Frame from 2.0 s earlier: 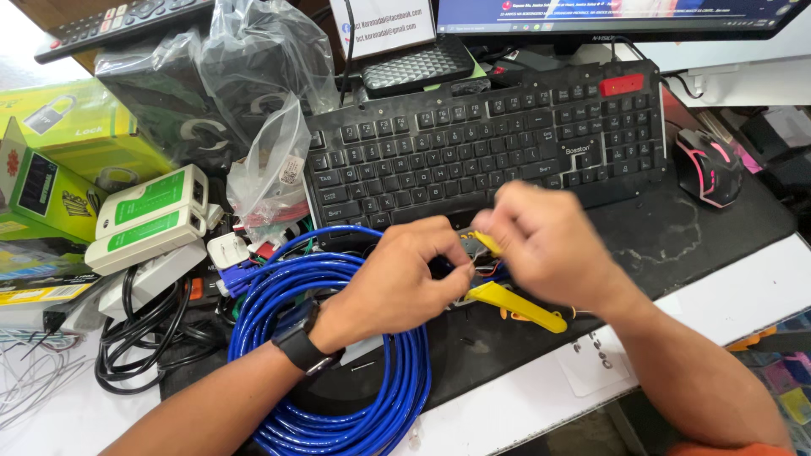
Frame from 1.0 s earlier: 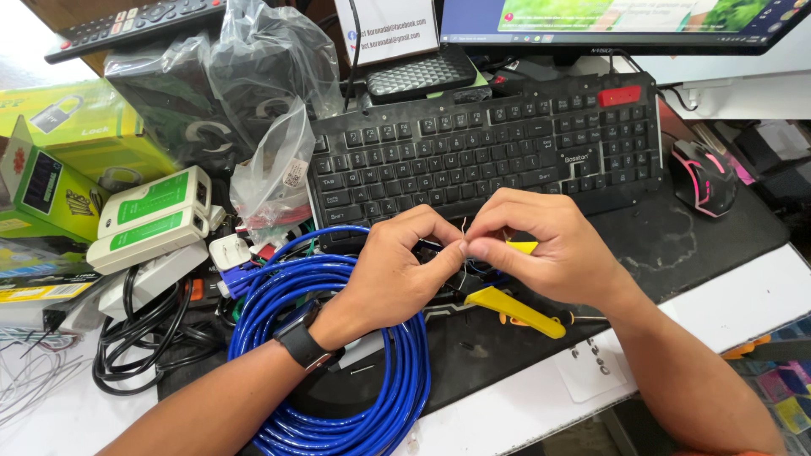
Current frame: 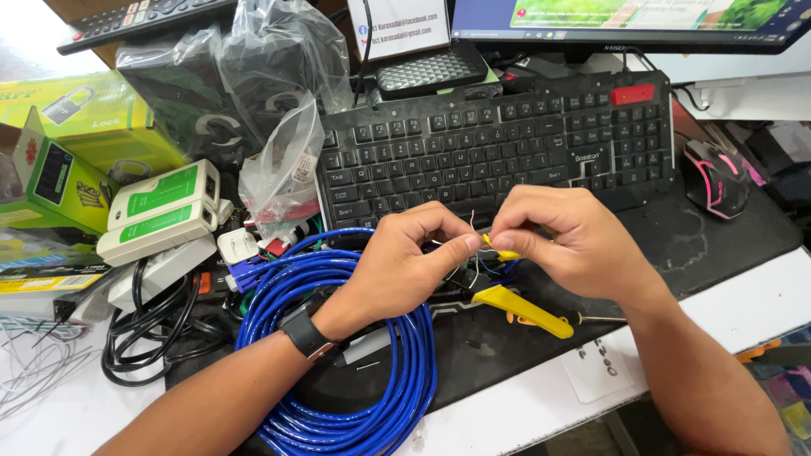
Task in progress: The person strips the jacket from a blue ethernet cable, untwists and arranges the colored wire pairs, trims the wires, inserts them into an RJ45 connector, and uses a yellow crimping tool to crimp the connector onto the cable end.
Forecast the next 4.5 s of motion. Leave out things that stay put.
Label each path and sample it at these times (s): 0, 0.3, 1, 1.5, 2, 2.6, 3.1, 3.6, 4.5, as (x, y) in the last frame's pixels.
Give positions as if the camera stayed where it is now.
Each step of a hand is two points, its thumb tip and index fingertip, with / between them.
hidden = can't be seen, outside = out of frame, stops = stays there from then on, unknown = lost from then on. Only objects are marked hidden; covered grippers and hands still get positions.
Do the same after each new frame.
left hand: (475, 243)/(470, 242) (482, 254)/(479, 253) (474, 245)/(476, 242) (481, 255)/(480, 250) (467, 235)/(473, 236) (476, 243)/(480, 243) (458, 221)/(469, 226) (462, 227)/(472, 235) (474, 249)/(479, 248)
right hand: (496, 241)/(500, 240) (485, 234)/(496, 231) (493, 233)/(495, 228) (488, 236)/(495, 231) (497, 255)/(503, 216) (494, 228)/(504, 223) (480, 258)/(491, 227) (489, 242)/(496, 238) (497, 235)/(499, 232)

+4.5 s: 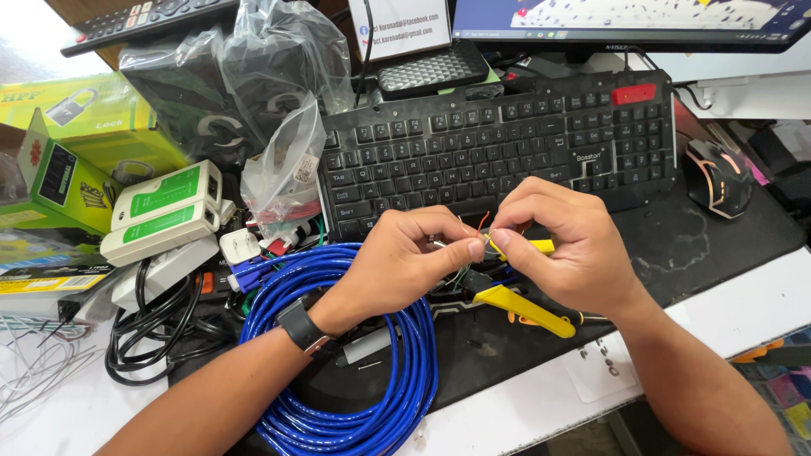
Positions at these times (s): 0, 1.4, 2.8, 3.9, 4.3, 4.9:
left hand: (476, 248)/(480, 248) (474, 249)/(472, 248) (463, 233)/(463, 237) (471, 240)/(472, 246) (458, 225)/(460, 235) (463, 228)/(468, 233)
right hand: (498, 235)/(501, 232) (497, 227)/(490, 238) (491, 218)/(494, 221) (500, 209)/(502, 216) (455, 275)/(449, 259) (488, 222)/(495, 220)

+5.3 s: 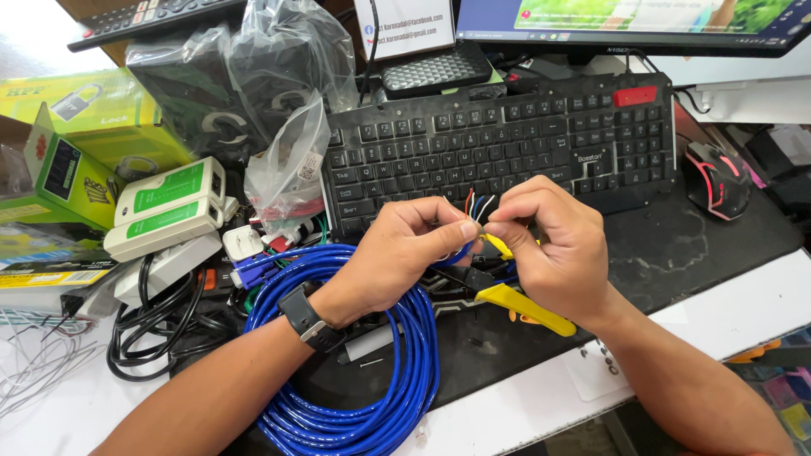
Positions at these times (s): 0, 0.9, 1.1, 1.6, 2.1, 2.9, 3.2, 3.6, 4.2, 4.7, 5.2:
left hand: (467, 226)/(475, 234) (461, 223)/(464, 230) (451, 214)/(457, 219) (466, 230)/(468, 233) (465, 224)/(470, 232) (454, 208)/(460, 215) (458, 216)/(465, 222) (473, 237)/(470, 238) (470, 237)/(457, 235) (477, 251)/(460, 244) (475, 255)/(465, 246)
right hand: (491, 220)/(504, 218) (456, 264)/(442, 252) (458, 249)/(468, 242) (493, 219)/(506, 218) (474, 231)/(497, 217) (470, 241)/(468, 239) (481, 223)/(489, 223) (495, 224)/(501, 224) (467, 240)/(461, 221) (482, 217)/(484, 233) (472, 237)/(478, 237)

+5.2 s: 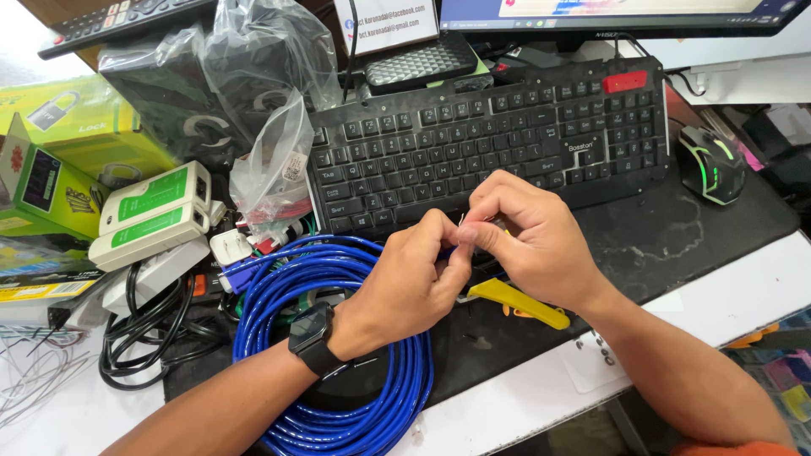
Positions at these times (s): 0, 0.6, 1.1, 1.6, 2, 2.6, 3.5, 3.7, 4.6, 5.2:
right hand: (465, 231)/(471, 231) (471, 217)/(475, 231) (459, 243)/(454, 221) (477, 220)/(489, 222) (490, 209)/(480, 218) (461, 237)/(456, 226) (475, 227)/(484, 243) (468, 225)/(473, 241) (470, 215)/(478, 228) (480, 219)/(486, 231)

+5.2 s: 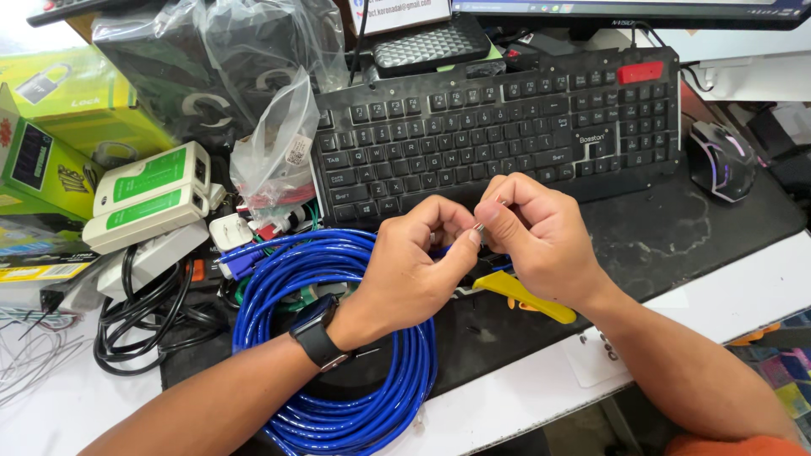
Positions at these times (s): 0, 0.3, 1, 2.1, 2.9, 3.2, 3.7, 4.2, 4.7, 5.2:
left hand: (477, 236)/(472, 234) (469, 240)/(459, 241) (467, 238)/(460, 238) (474, 236)/(466, 232) (471, 235)/(466, 232) (469, 236)/(462, 236) (463, 233)/(458, 233) (464, 234)/(459, 234) (466, 231)/(459, 232) (459, 231)/(454, 229)
right hand: (485, 211)/(491, 223) (498, 216)/(480, 228) (487, 233)/(479, 229) (483, 209)/(485, 228) (476, 215)/(486, 225) (476, 216)/(486, 227) (504, 221)/(474, 220) (495, 228)/(478, 229) (487, 236)/(481, 209) (515, 328)/(494, 216)

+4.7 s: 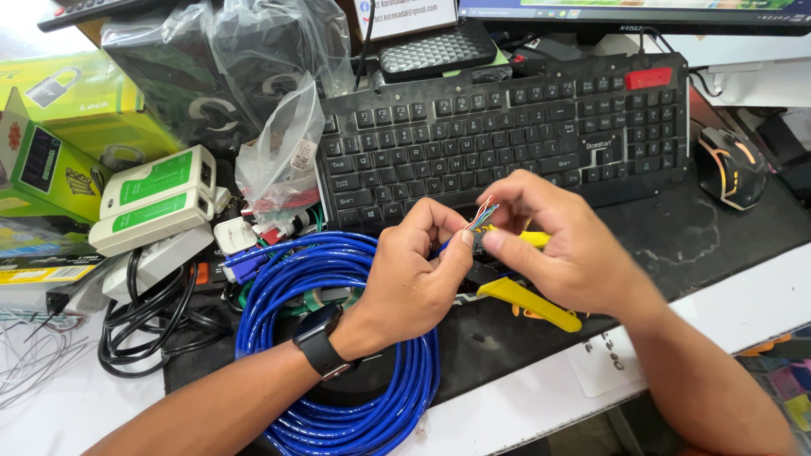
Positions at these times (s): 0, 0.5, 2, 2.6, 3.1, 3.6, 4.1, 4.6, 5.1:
yellow-handled crimping tool: (509, 280) (508, 274) (494, 217) (487, 212) (484, 210) (485, 209) (487, 205) (489, 203) (483, 210)
left hand: (470, 237)/(463, 237) (463, 237)/(458, 234) (478, 244)/(470, 241) (473, 234)/(469, 230) (464, 221)/(467, 234) (471, 228)/(473, 230) (473, 229)/(469, 231) (475, 225)/(473, 223) (470, 230)/(465, 229)
right hand: (491, 242)/(486, 214) (519, 334)/(498, 221) (522, 272)/(483, 222) (502, 265)/(490, 244) (494, 261)/(471, 233) (492, 257)/(483, 236) (478, 252)/(477, 230) (473, 249)/(474, 229) (475, 250)/(478, 236)

